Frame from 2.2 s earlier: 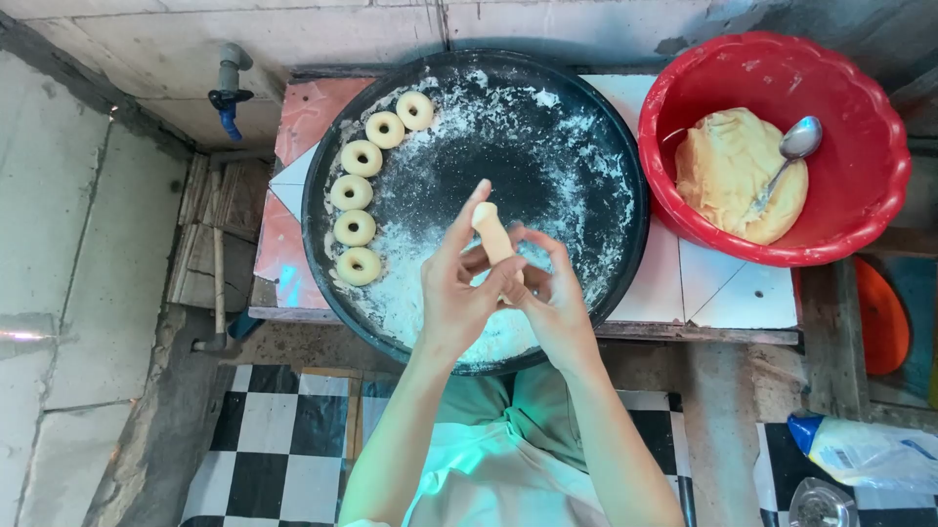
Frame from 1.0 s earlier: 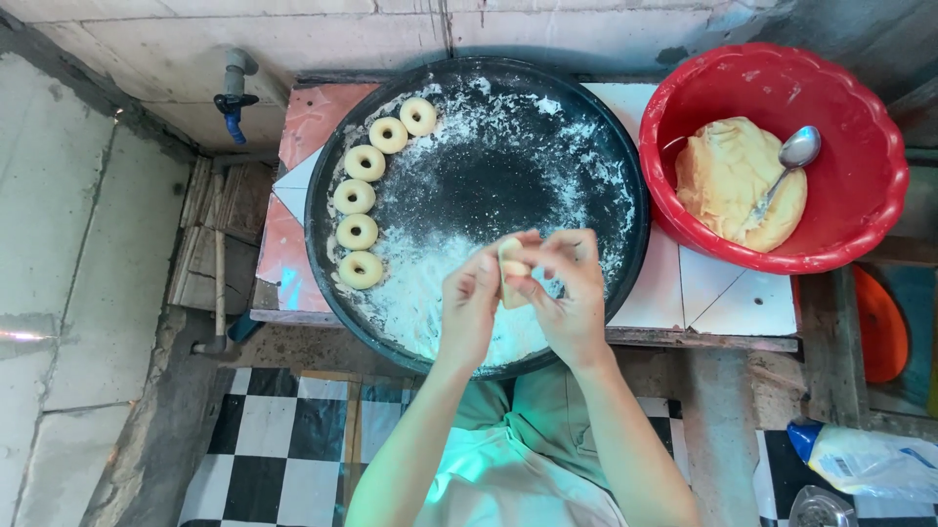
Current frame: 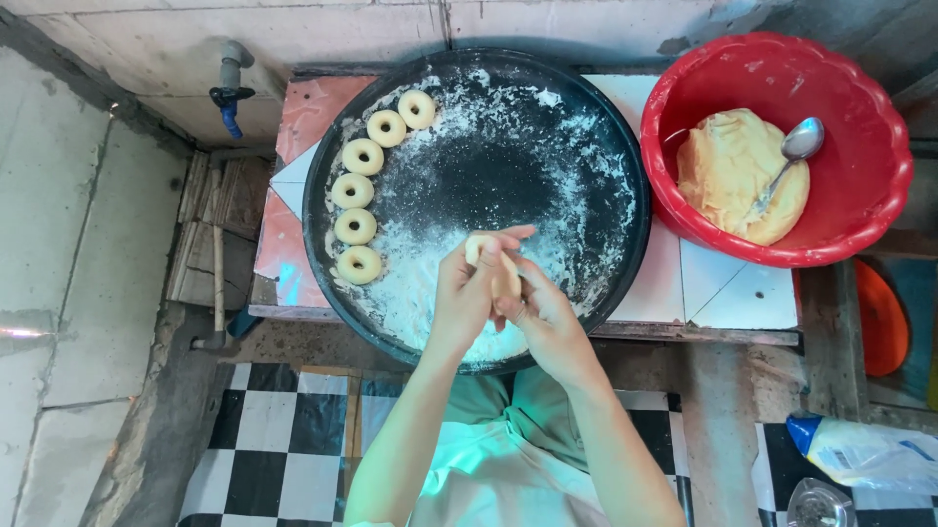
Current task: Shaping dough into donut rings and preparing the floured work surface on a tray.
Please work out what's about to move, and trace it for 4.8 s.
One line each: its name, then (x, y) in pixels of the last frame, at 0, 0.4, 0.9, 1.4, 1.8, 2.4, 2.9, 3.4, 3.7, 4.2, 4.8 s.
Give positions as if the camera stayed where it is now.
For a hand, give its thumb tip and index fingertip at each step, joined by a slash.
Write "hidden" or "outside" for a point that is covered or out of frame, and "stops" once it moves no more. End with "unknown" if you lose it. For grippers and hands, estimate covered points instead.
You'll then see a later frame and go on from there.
small piece of pale dough: (495, 265) (486, 267) (498, 269) (483, 257) (493, 273) (496, 283) (500, 293) (535, 300) (523, 296) (548, 298) (484, 301)
left hand: (493, 233)/(519, 250) (466, 228)/(495, 242) (526, 269)/(529, 239) (491, 242)/(492, 209) (485, 244)/(496, 237) (474, 288)/(488, 178) (479, 263)/(477, 172) (529, 328)/(529, 225) (523, 298)/(525, 192) (573, 386)/(539, 264) (461, 253)/(476, 168)
right hand: (492, 293)/(487, 252) (499, 311)/(489, 311) (537, 260)/(543, 231) (538, 270)/(530, 258) (553, 243)/(538, 223) (506, 334)/(541, 220) (507, 318)/(536, 223) (578, 237)/(585, 173) (551, 281)/(554, 211) (595, 221)/(592, 172) (475, 357)/(504, 273)

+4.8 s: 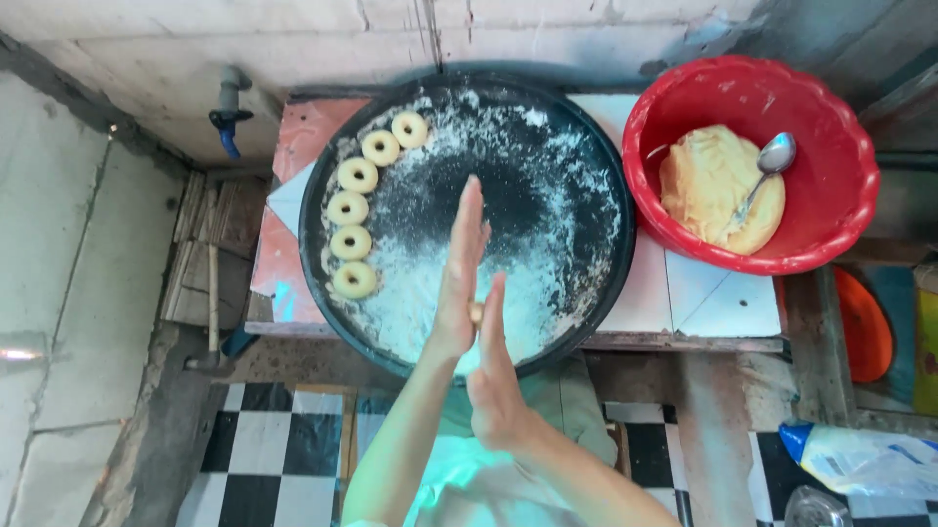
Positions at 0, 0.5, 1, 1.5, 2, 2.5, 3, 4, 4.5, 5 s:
small piece of pale dough: (476, 312) (483, 275) (507, 282) (489, 280) (479, 265) (476, 285) (481, 278) (498, 296) (505, 303) (514, 311)
left hand: (454, 266)/(467, 186) (459, 258)/(495, 247) (514, 271)/(539, 251) (498, 266)/(504, 243) (519, 289)/(470, 208) (445, 239)/(472, 224) (486, 269)/(498, 251) (475, 264)/(474, 207) (491, 255)/(483, 202) (503, 332)/(494, 237)
right hand: (468, 366)/(495, 285) (524, 291)/(511, 258) (518, 286)/(499, 311) (503, 301)/(517, 254) (507, 306)/(531, 270) (501, 328)/(489, 307) (549, 263)/(540, 259) (504, 283)/(494, 260) (505, 336)/(520, 240) (505, 318)/(538, 226)

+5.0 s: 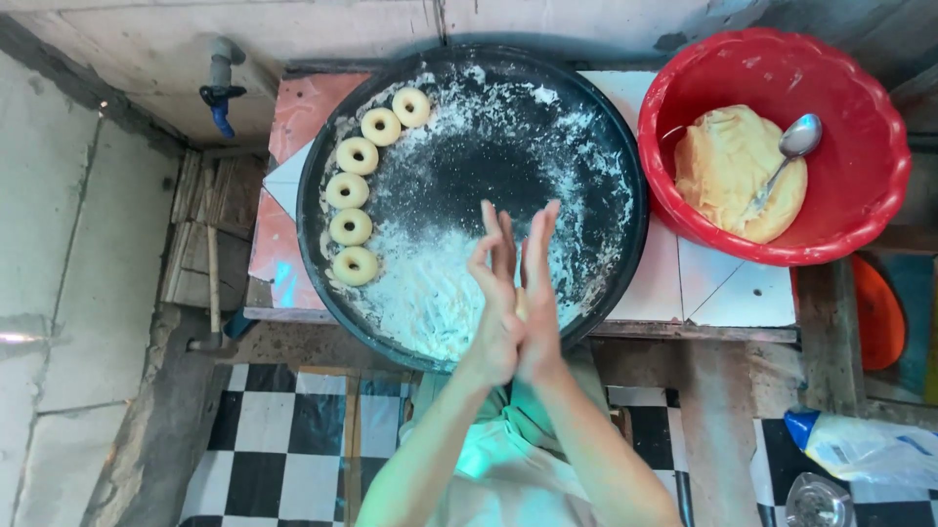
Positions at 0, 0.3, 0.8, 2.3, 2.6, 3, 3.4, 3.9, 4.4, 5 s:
small piece of pale dough: (520, 305) (496, 321) (490, 315) (515, 259) (506, 262) (491, 248) (494, 250) (503, 261) (502, 264) (507, 239)
left hand: (509, 329)/(500, 225) (477, 273)/(451, 176) (486, 294)/(473, 184) (475, 257)/(533, 240) (525, 264)/(521, 228) (492, 236)/(475, 195) (474, 223)/(487, 199) (508, 260)/(517, 235) (512, 267)/(494, 217) (447, 288)/(420, 269)
right hand: (511, 312)/(546, 213) (504, 361)/(521, 266) (488, 357)/(508, 265) (516, 273)/(509, 303) (515, 268)/(506, 298) (508, 294)/(530, 235) (496, 331)/(495, 286) (545, 265)/(544, 234) (546, 273)/(532, 254) (527, 232)/(509, 218)

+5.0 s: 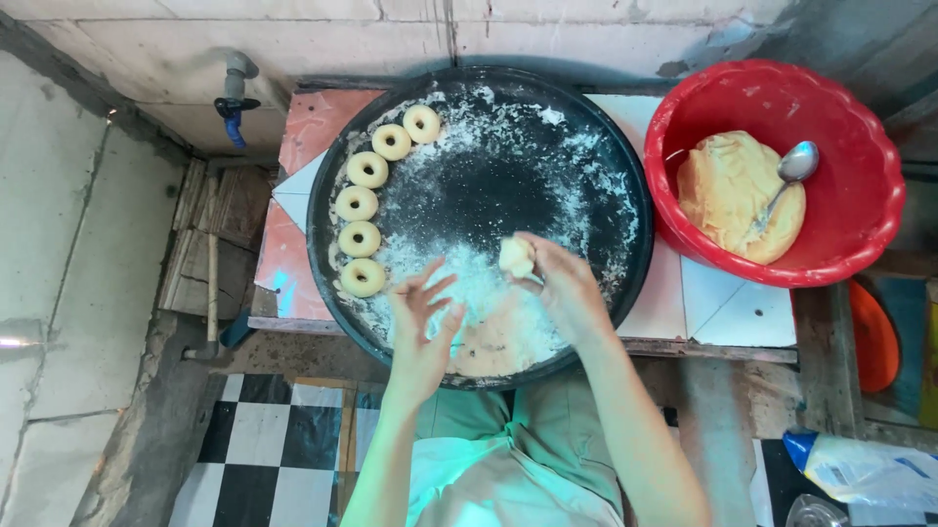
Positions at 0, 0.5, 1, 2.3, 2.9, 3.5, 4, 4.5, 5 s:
small piece of pale dough: (516, 256) (504, 227) (502, 210) (503, 223) (491, 217) (497, 224) (489, 212) (490, 209) (483, 219)
left hand: (459, 303)/(431, 284) (468, 318)/(469, 298) (466, 322)/(465, 302) (468, 317)/(470, 305) (472, 319)/(473, 305) (465, 331)/(465, 314) (424, 308)/(425, 292) (304, 261)/(298, 254) (302, 263)/(299, 258)
right hand: (536, 250)/(518, 235) (504, 242)/(502, 244) (489, 219)/(500, 192) (502, 227)/(504, 217) (487, 212)/(487, 212) (489, 240)/(504, 185) (490, 237)/(489, 211) (477, 206)/(493, 186) (498, 240)/(490, 234)

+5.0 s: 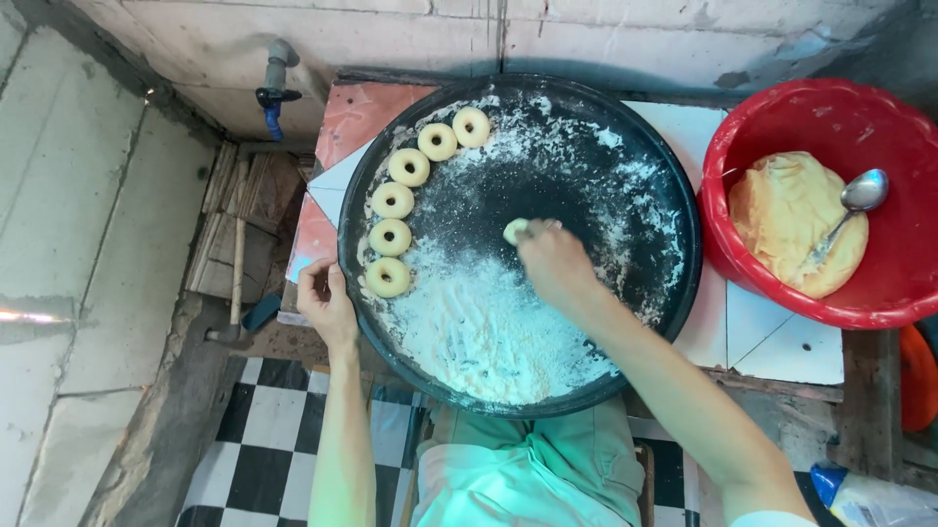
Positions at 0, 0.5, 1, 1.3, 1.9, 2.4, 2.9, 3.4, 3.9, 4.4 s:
small piece of pale dough: (519, 231) (506, 225) (563, 249) (566, 233) (559, 227) (552, 217) (545, 210) (502, 243) (505, 229) (536, 203)
right hand: (534, 254)/(525, 248) (503, 214)/(498, 217) (577, 273)/(568, 265) (555, 235)/(575, 203) (549, 235)/(559, 215) (571, 247)/(561, 231) (546, 202)/(547, 204) (517, 261)/(506, 254) (521, 219)/(512, 214) (534, 222)/(533, 205)

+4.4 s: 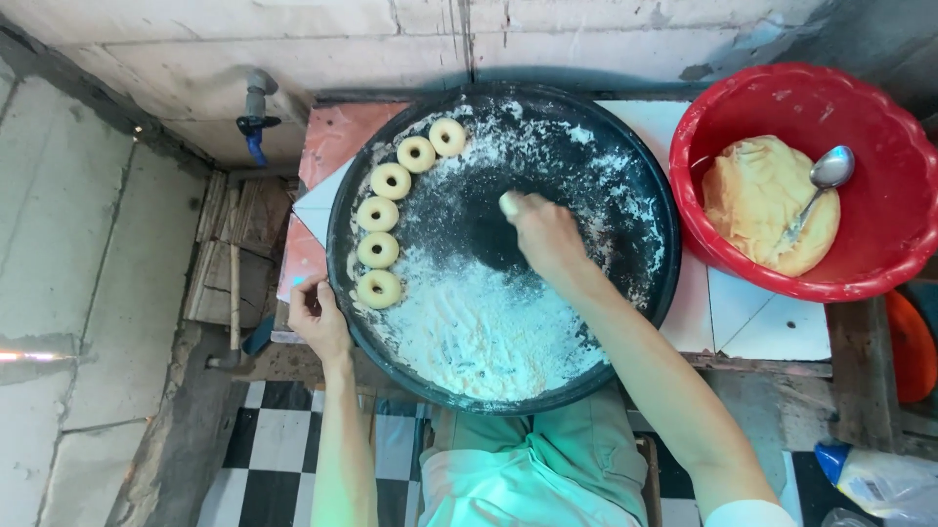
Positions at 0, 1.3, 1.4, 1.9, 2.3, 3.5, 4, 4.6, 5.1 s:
small piece of pale dough: (511, 205) (521, 228) (521, 228) (518, 236) (519, 229) (525, 222) (530, 221) (543, 236) (546, 238)
left hand: (321, 284)/(321, 276) (335, 275)/(328, 272) (396, 263)/(393, 252) (516, 248)/(513, 237) (519, 225)/(507, 201) (531, 231)/(516, 196) (513, 232)/(523, 218) (550, 238)/(538, 212) (542, 258)/(540, 257)
right hand: (511, 223)/(509, 208) (658, 270)/(660, 239) (654, 277)/(660, 237) (647, 269)/(695, 235) (654, 267)/(680, 225) stops

